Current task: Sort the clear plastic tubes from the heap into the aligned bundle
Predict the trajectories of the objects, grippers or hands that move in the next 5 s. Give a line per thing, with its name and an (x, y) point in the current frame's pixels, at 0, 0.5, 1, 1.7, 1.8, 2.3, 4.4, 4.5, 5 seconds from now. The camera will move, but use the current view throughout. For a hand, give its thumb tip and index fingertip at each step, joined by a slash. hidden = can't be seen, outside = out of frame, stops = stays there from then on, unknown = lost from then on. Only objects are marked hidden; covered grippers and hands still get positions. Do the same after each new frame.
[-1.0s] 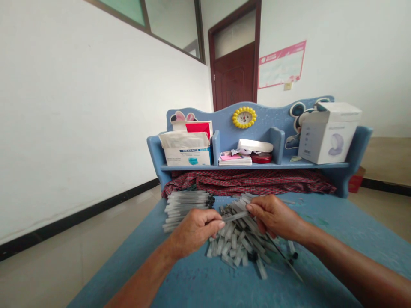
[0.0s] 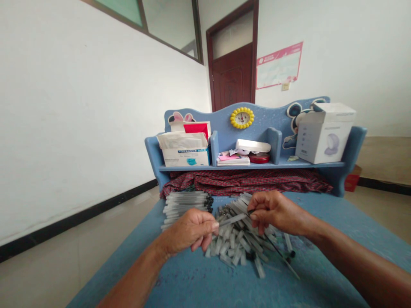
clear plastic pen tube: (230, 221) (232, 223) (205, 214) (214, 218) (216, 217) (218, 221) hidden (271, 235) hidden
thin black pen refill: hidden (248, 209) (241, 203) (239, 231) hidden hidden hidden hidden hidden
left hand: (220, 225)/(217, 240) (224, 227)/(217, 243) (197, 218)/(195, 224) (210, 222)/(206, 228) (211, 223)/(207, 229) (213, 226)/(209, 231) (178, 281)/(163, 307) (198, 262)/(187, 281) (223, 252)/(218, 249)
right hand: (250, 220)/(252, 216) (248, 218)/(247, 210) (261, 198)/(260, 192) (253, 234)/(249, 239) (256, 222)/(256, 226) (289, 224)/(283, 228) unknown

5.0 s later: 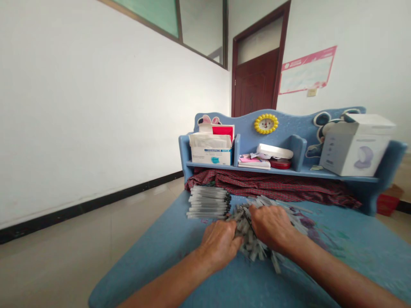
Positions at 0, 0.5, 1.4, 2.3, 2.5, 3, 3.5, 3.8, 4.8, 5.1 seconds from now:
clear plastic pen tube: hidden hidden (245, 211) (250, 218) (251, 218) (251, 216) (251, 217) (251, 220) (250, 220) (236, 214)
left hand: (241, 239)/(236, 237) (210, 217)/(210, 219) (235, 216)/(235, 220) (243, 220)/(236, 231) (243, 219)/(237, 231) (243, 219)/(237, 230) (243, 219)/(237, 231) (244, 221)/(236, 235) (244, 222)/(235, 237) (232, 215)/(222, 225)
right hand: (259, 215)/(255, 215) (256, 215)/(261, 221) (254, 201)/(262, 218) (261, 215)/(268, 224) (261, 214)/(268, 223) (259, 216)/(263, 216) (260, 214)/(269, 224) (261, 222)/(266, 218) (263, 218)/(266, 214) (271, 207)/(274, 203)

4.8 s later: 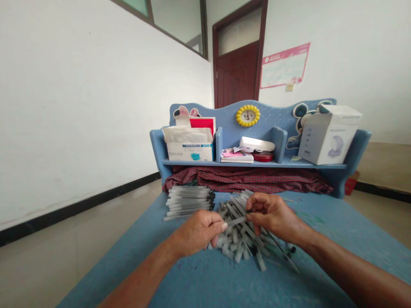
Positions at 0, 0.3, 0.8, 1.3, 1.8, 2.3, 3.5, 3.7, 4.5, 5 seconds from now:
clear plastic pen tube: (234, 222) (218, 217) (208, 212) (212, 216) (217, 220) (230, 223) (288, 238) (300, 241) hidden hidden
thin black pen refill: (249, 213) (241, 210) (239, 210) hidden hidden hidden hidden hidden hidden hidden
left hand: (227, 226)/(217, 244) (214, 220)/(203, 232) (207, 215)/(196, 225) (209, 218)/(201, 228) (215, 222)/(209, 232) (222, 231)/(223, 234) unknown
right hand: (247, 219)/(250, 214) (255, 206)/(258, 201) (258, 213)/(252, 217) (252, 219)/(252, 222) (249, 210)/(247, 213) (244, 223)/(248, 230) unknown

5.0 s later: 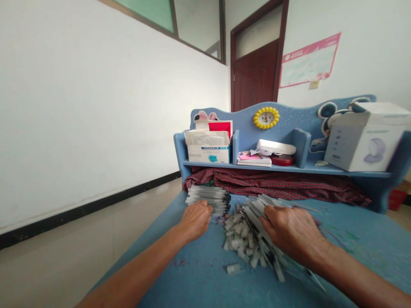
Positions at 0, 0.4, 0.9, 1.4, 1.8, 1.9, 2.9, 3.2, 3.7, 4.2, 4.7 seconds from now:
clear plastic pen tube: hidden hidden (259, 226) (258, 225) (257, 222) (257, 221) (257, 221) (258, 221) (257, 224) (255, 223) (219, 201)
thin black pen refill: hidden hidden hidden hidden hidden hidden hidden hidden hidden (275, 212) (273, 196)
left hand: (207, 216)/(208, 219) (211, 218)/(210, 222) (249, 230)/(247, 234) (246, 234)/(242, 238) (246, 227)/(240, 241) (245, 226)/(240, 240) (245, 224)/(240, 239) (246, 225)/(240, 239) (244, 224)/(239, 242) (246, 225)/(240, 241) (214, 206)/(206, 213)
right hand: (264, 217)/(270, 223) (263, 215)/(270, 223) (265, 209)/(282, 230) (268, 207)/(285, 229) (270, 211)/(279, 224) (271, 209)/(280, 224) (271, 210)/(281, 222) (271, 208)/(280, 225) (278, 221)/(281, 224) (274, 220)/(275, 214) (291, 199)/(291, 195)

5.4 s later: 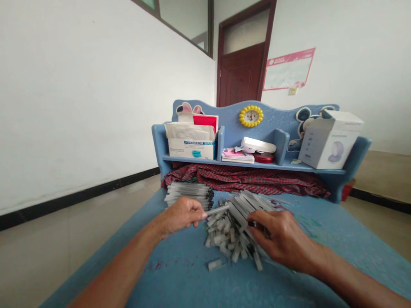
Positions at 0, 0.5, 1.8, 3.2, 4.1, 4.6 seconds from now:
clear plastic pen tube: (215, 211) (218, 215) (236, 225) (306, 243) hidden hidden
left hand: (210, 215)/(203, 222) (213, 219)/(205, 227) (224, 230)/(217, 239) (187, 242)/(165, 273) (222, 240)/(215, 247) (188, 204)/(190, 204)
right hand: (252, 230)/(249, 230) (254, 214)/(251, 216) (259, 220)/(263, 226) (319, 263)/(333, 279) (248, 213)/(252, 215) (249, 220)/(256, 225)

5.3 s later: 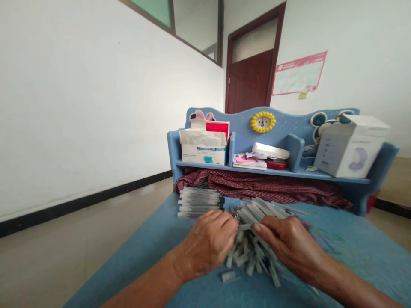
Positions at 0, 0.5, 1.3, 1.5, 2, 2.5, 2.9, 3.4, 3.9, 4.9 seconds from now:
clear plastic pen tube: (245, 227) (257, 238) (258, 238) (255, 237) (256, 235) (258, 242) (255, 247) (254, 234) (245, 231) (231, 219)
thin black pen refill: hidden hidden hidden hidden hidden hidden hidden (274, 227) (273, 220) (263, 244)
left hand: (233, 232)/(233, 235) (246, 247)/(245, 252) (248, 245)/(242, 255) (247, 245)/(241, 252) (246, 242)/(240, 250) (252, 248)/(240, 268) (251, 265)/(245, 253) (246, 241)/(235, 261) (240, 237)/(230, 249) (228, 225)/(221, 232)
right hand: (256, 227)/(266, 245) (267, 228)/(281, 256) (269, 241)/(269, 239) (269, 231)/(282, 250) (267, 236)/(264, 228) (269, 242)/(275, 246) (270, 246)/(276, 248) (276, 235)/(279, 232) (283, 214)/(288, 209) (270, 256)/(267, 258)

